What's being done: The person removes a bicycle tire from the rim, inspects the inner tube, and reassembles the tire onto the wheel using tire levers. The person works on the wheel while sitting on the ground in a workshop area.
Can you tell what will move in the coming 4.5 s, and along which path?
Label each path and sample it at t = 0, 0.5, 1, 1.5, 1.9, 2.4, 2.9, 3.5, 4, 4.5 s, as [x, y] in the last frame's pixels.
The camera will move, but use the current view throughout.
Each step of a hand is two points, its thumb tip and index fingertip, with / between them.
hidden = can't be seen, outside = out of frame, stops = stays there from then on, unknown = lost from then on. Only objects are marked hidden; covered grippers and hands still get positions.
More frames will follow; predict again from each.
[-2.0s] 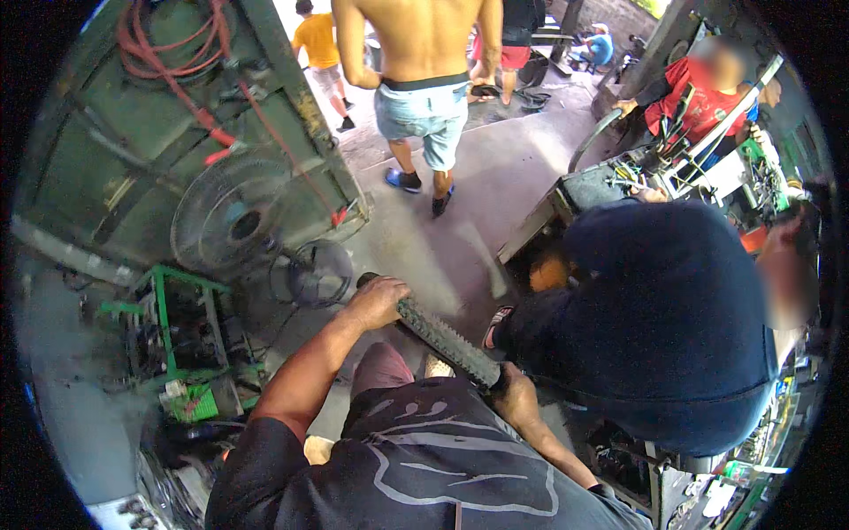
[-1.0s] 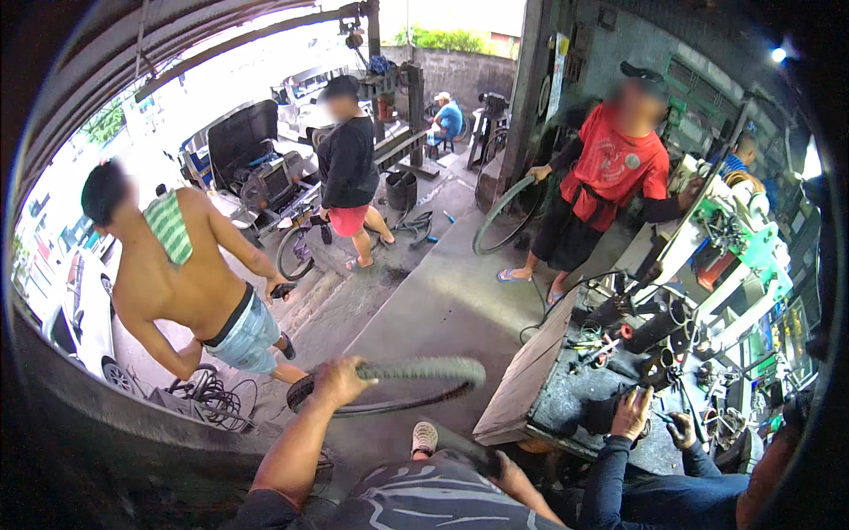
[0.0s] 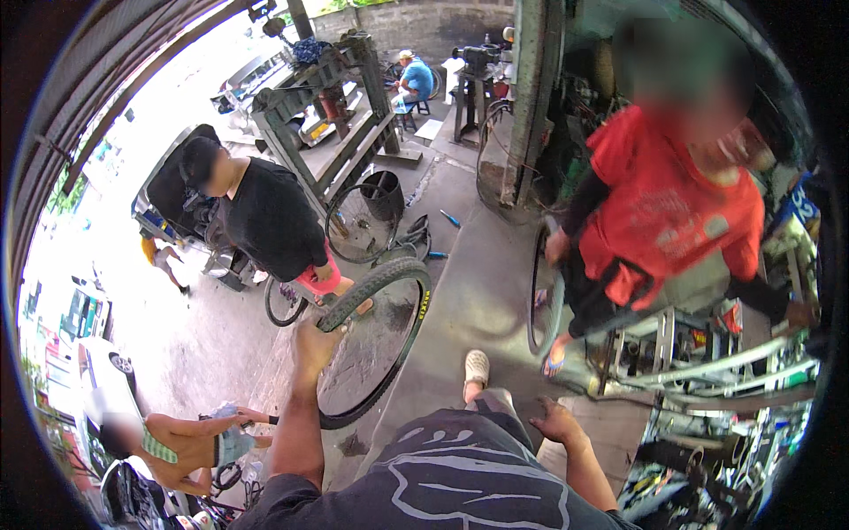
black knobby Maxxis bicycle tire: [371, 325] [380, 232] [390, 188] [392, 168] [394, 165] [390, 186] [394, 185] [406, 180] stops
left hand: [348, 327]/[332, 320] [359, 252]/[347, 250] [382, 208]/[368, 205] [386, 182]/[372, 180] [388, 175]/[375, 175] [389, 195]/[380, 188] [397, 189]/[388, 184] [403, 206]/[386, 204] [381, 229]/[367, 225] [329, 220]/[316, 213]
right hand: [529, 421]/[539, 395] [499, 275]/[503, 260] [496, 230]/[502, 221] [491, 188]/[492, 182] [512, 189]/[517, 184] [461, 180]/[461, 172] [411, 177]/[396, 169] [427, 157]/[418, 155] [431, 154]/[420, 152] [426, 150]/[416, 143]

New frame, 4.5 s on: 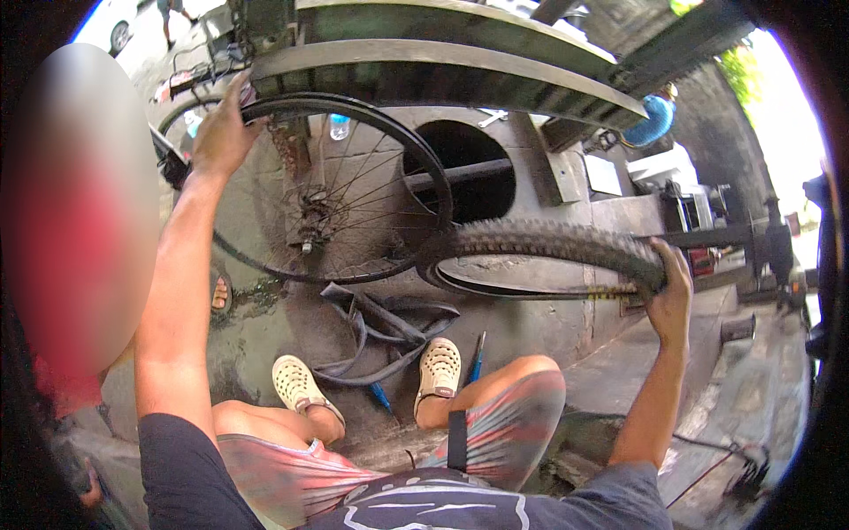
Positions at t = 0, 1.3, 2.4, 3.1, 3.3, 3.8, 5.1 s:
black knobby Maxxis bicycle tire: [544, 252] [532, 281] [414, 286] [400, 243] [386, 253] [416, 283] [355, 240]
black spoked bicycle wheel rim: [316, 196] [171, 377] [379, 329] [375, 314] [370, 305] [429, 344] [373, 292]
right hand: [640, 280]/[654, 240] [586, 234]/[596, 194] [394, 282]/[386, 229] [435, 306]/[461, 256] [412, 296]/[434, 246] [554, 308]/[571, 320] [460, 268]/[475, 272]

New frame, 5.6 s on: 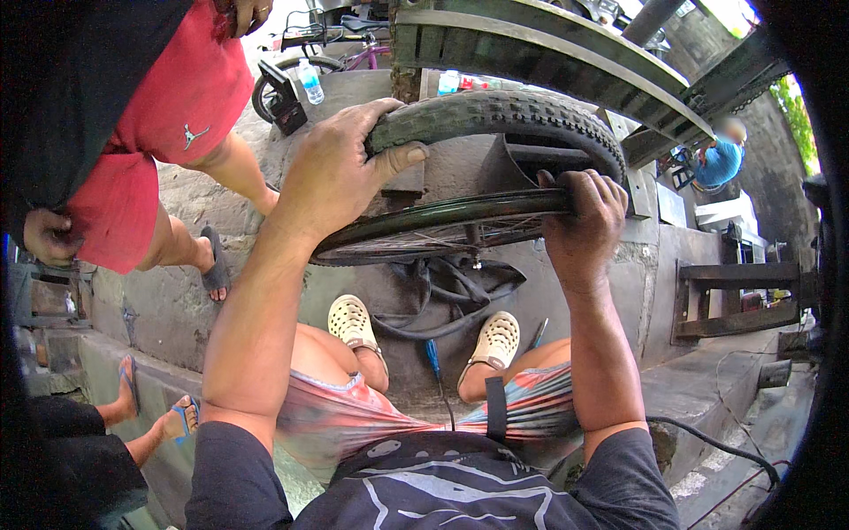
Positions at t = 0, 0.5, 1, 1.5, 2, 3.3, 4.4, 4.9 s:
black knobby Maxxis bicycle tire: [478, 122] [487, 140] [501, 116] [520, 115] [516, 146] [486, 203] [476, 175] [510, 175]
black spoked bicycle wheel rim: [458, 227] [455, 229] [483, 205] [512, 204] [522, 213] [497, 249] [488, 220] [484, 219]
left hand: [428, 158]/[397, 106] [415, 181]/[399, 118] [371, 160]/[375, 121] [406, 180]/[410, 122] [414, 188]/[409, 139] [415, 236]/[412, 195] [414, 191]/[407, 150] [433, 171]/[441, 130]
right hand: [547, 192]/[560, 185] [542, 204]/[556, 186] [534, 174]/[558, 139] [532, 162]/[566, 137] [546, 186]/[573, 127] [528, 242]/[535, 213] [514, 226]/[517, 190] [547, 236]/[543, 191]

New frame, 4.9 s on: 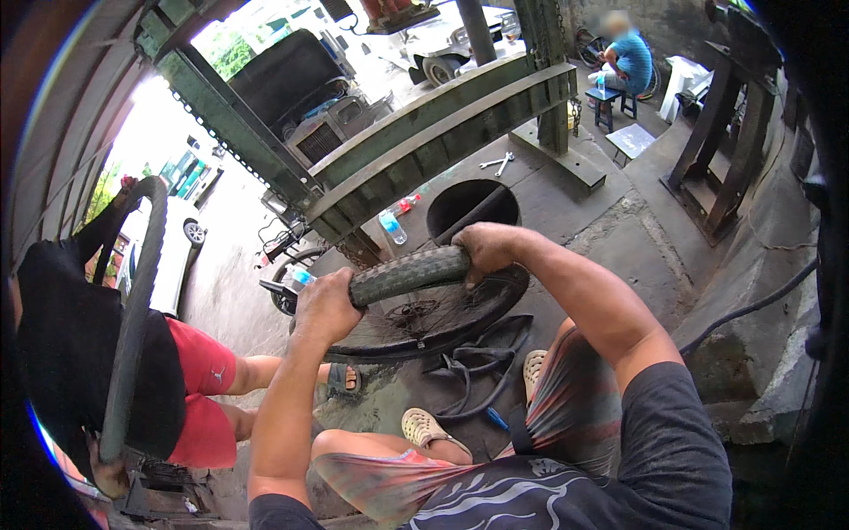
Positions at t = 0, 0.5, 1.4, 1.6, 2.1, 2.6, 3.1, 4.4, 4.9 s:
black knobby Maxxis bicycle tire: [414, 274] [410, 278] [408, 311] [407, 307] [383, 312] [401, 298] [368, 277] [395, 291] [407, 292]
black spoked bicycle wheel rim: [418, 311] [416, 309] [401, 351] [400, 346] [405, 351] [399, 353] [401, 332] [407, 346] [413, 345]
left hand: [366, 307]/[355, 282] [373, 298]/[364, 278] [393, 343]/[374, 306] [391, 347]/[372, 311] [335, 373]/[321, 349] [356, 336]/[349, 301] [306, 348]/[297, 302] [324, 341]/[324, 303] [381, 313]/[383, 275]
right hand: [471, 289]/[453, 261] [445, 290]/[441, 266] [456, 312]/[437, 290] [460, 305]/[447, 283] [440, 305]/[415, 281] [458, 307]/[439, 282] [429, 276]/[411, 250] [479, 293]/[457, 270] [442, 299]/[414, 263]

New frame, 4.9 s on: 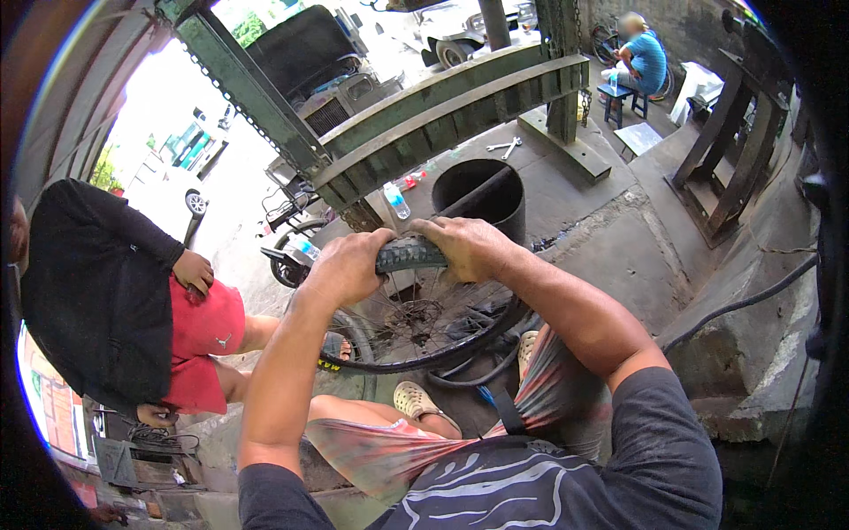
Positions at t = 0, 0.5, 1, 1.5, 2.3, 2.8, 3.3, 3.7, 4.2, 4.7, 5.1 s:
black knobby Maxxis bicycle tire: [409, 258] [412, 263] [417, 272] [414, 277] [410, 270] [391, 258] [416, 262] [415, 250] [420, 252] [407, 251] [419, 250]
black spoked bicycle wheel rim: [411, 311] [412, 316] [396, 329] [414, 332] [401, 327] [393, 324] [413, 309] [429, 295] [427, 305] [434, 299] [443, 298]
left hand: [382, 277]/[386, 240] [398, 287]/[394, 250] [393, 291]/[396, 253] [396, 297]/[393, 261] [344, 296]/[343, 261] [298, 306]/[283, 277] [389, 282]/[394, 237] [328, 332]/[313, 301] [366, 304]/[352, 269] [358, 331]/[337, 304] [373, 321]/[351, 293]
right hand: [442, 267]/[417, 230] [439, 278]/[412, 241] [457, 283]/[444, 266] [443, 292]/[417, 255] [482, 292]/[469, 266] [495, 284]/[482, 268] [457, 278]/[430, 218] [502, 251]/[486, 216] [518, 244]/[498, 199] [492, 232]/[480, 194] [513, 217]/[505, 180]

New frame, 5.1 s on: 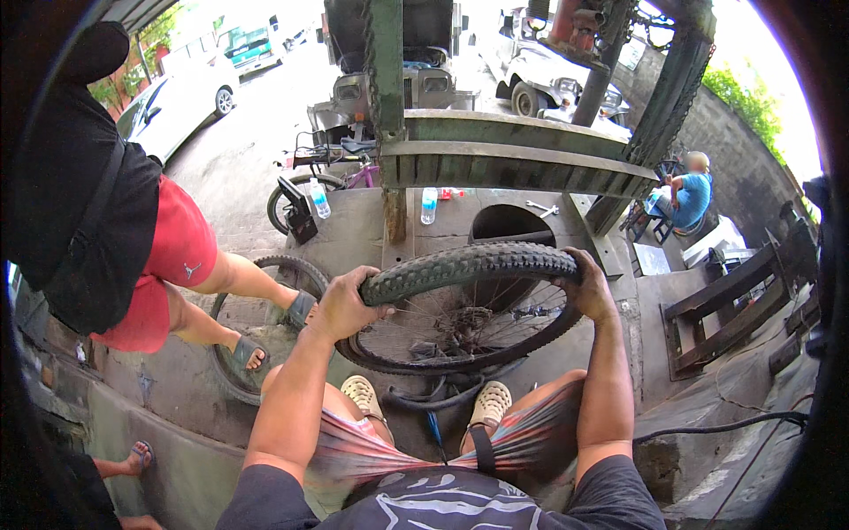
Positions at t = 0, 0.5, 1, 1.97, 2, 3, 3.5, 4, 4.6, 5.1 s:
black knobby Maxxis bicycle tire: [464, 268] [473, 254] [473, 270] [496, 293] [497, 292] [492, 283] [486, 276] [458, 245] [456, 261] [455, 263]
black spoked bicycle wheel rim: [464, 322] [470, 312] [474, 320] [486, 333] [487, 333] [482, 324] [484, 318] [461, 311] [460, 323] [459, 324]
left hand: [388, 311]/[379, 273] [378, 300]/[373, 264] [396, 318]/[399, 274] [423, 335]/[426, 285] [424, 334]/[427, 285] [418, 329]/[424, 275] [396, 327]/[398, 284] [377, 278]/[367, 262] [398, 271]/[395, 263] [401, 277]/[395, 269]
right hand: [554, 281]/[563, 248] [556, 275]/[567, 246] [579, 282]/[589, 255] [596, 293]/[605, 269] [597, 293]/[606, 269] [593, 287]/[603, 263] [595, 286]/[603, 264] [577, 281]/[583, 262] [517, 257]/[522, 236] [517, 260]/[521, 239]

